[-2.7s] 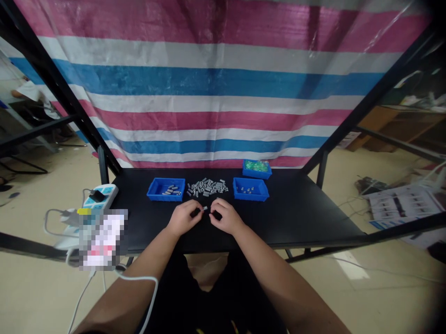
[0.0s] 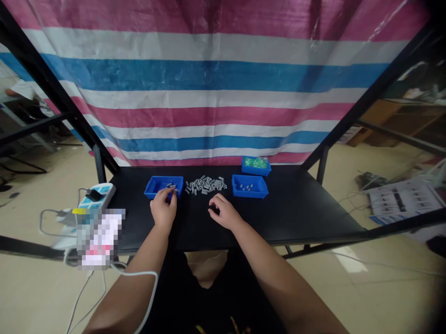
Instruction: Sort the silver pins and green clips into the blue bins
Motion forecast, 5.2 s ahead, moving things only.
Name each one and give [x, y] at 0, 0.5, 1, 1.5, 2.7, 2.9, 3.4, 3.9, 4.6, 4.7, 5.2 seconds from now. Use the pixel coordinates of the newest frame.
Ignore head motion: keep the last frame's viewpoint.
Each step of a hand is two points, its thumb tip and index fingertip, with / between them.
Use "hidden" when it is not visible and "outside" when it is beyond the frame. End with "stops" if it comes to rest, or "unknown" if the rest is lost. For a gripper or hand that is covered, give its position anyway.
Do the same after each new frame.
long silver pin: hidden [204, 193] [205, 205] [199, 200] hidden hidden hidden hidden hidden hidden hidden
short silver pin: hidden hidden hidden hidden hidden hidden [213, 201] [235, 183] hidden hidden hidden
left hand: [174, 193]/[175, 189] [175, 197]/[175, 195] [195, 209]/[200, 205] [195, 204]/[197, 203] [190, 203]/[193, 204] stops
right hand: [212, 210]/[210, 206] [208, 209]/[206, 195] [209, 208]/[207, 205] [208, 212]/[206, 208] [215, 201]/[217, 189] [215, 201]/[218, 189] [218, 202]/[211, 201] [232, 194]/[233, 181] [217, 202]/[215, 189] [215, 202]/[215, 189] [215, 201]/[214, 193]

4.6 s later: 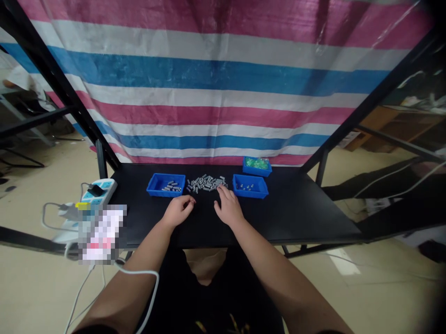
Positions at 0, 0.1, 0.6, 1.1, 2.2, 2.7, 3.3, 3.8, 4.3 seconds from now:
right hand: [218, 201]/[216, 188] [216, 201]/[216, 188] [216, 200]/[215, 192] [219, 200]/[213, 195] [231, 197]/[232, 187] [218, 199]/[222, 188] [222, 199]/[217, 197] [225, 197]/[219, 195] [229, 197]/[223, 194]

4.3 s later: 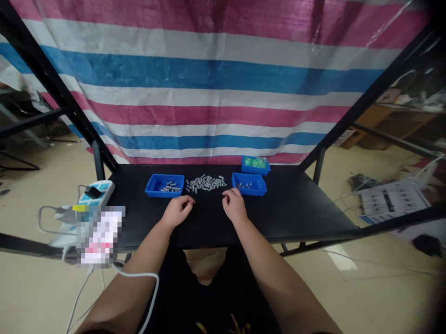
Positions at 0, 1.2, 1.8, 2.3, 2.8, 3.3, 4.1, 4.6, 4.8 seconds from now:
short silver pin: [224, 195] [218, 199] [238, 190] hidden hidden hidden hidden hidden hidden
short silver pin: hidden hidden [223, 200] [223, 194] [238, 184] hidden hidden hidden hidden
right hand: [228, 196]/[222, 194] [222, 201]/[217, 200] [237, 193]/[234, 189] [226, 197]/[222, 196] [239, 190]/[237, 184] [230, 196]/[227, 188] [220, 194]/[214, 190] [227, 191]/[223, 192] [236, 188]/[233, 185]

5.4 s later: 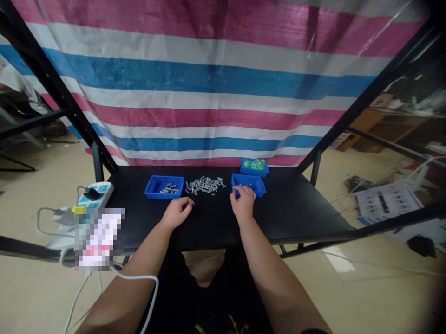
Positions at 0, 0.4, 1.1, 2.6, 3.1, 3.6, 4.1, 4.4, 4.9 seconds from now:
right hand: [236, 192]/[233, 188] [217, 199]/[212, 191] [215, 201]/[210, 195] [217, 197]/[220, 187] [218, 197]/[218, 193] [217, 198]/[212, 193] [215, 201]/[209, 200] [221, 196]/[215, 195] [216, 200]/[211, 194]

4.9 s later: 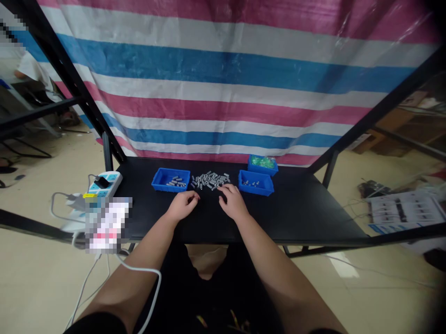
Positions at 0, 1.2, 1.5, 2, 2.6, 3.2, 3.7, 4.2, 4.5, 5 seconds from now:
long silver pin: hidden hidden hidden hidden hidden hidden hidden [212, 199] [204, 205] [194, 191]
left hand: [197, 199]/[199, 200] [197, 199]/[199, 200] [197, 199]/[199, 201] [197, 199]/[200, 200] [197, 199]/[200, 200] [197, 199]/[200, 200] [197, 199]/[199, 201] [199, 201]/[202, 201] [203, 207]/[207, 203] [194, 196]/[196, 196]
right hand: [222, 196]/[217, 190] [244, 187]/[242, 183] [227, 193]/[222, 186] [220, 196]/[215, 191] [216, 200]/[212, 201] [248, 183]/[246, 183] [234, 189]/[231, 186] [216, 201]/[211, 201] [209, 207]/[207, 210] [216, 196]/[214, 185]

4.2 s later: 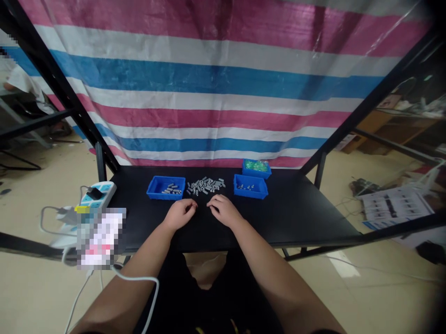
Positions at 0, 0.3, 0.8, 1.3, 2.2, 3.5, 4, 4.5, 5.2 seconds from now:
long silver pin: [208, 205] [201, 212] [189, 198] [184, 199] [190, 204] [173, 191] hidden hidden hidden
long silver pin: hidden hidden hidden hidden hidden hidden [203, 195] [198, 211] [177, 192]
left hand: [195, 207]/[198, 208] [199, 213]/[203, 209] [190, 202]/[191, 203] [182, 208]/[180, 202] [187, 207]/[189, 207] [176, 196]/[175, 192] [179, 200]/[180, 194] [193, 212]/[196, 205] [179, 197]/[177, 194]
right hand: [212, 207]/[207, 207] [205, 213]/[203, 216] [211, 201]/[210, 191] [211, 201]/[209, 191] [244, 189]/[243, 183] [238, 196]/[240, 190] [205, 207]/[203, 195] [204, 212]/[199, 214] [212, 199]/[208, 191]

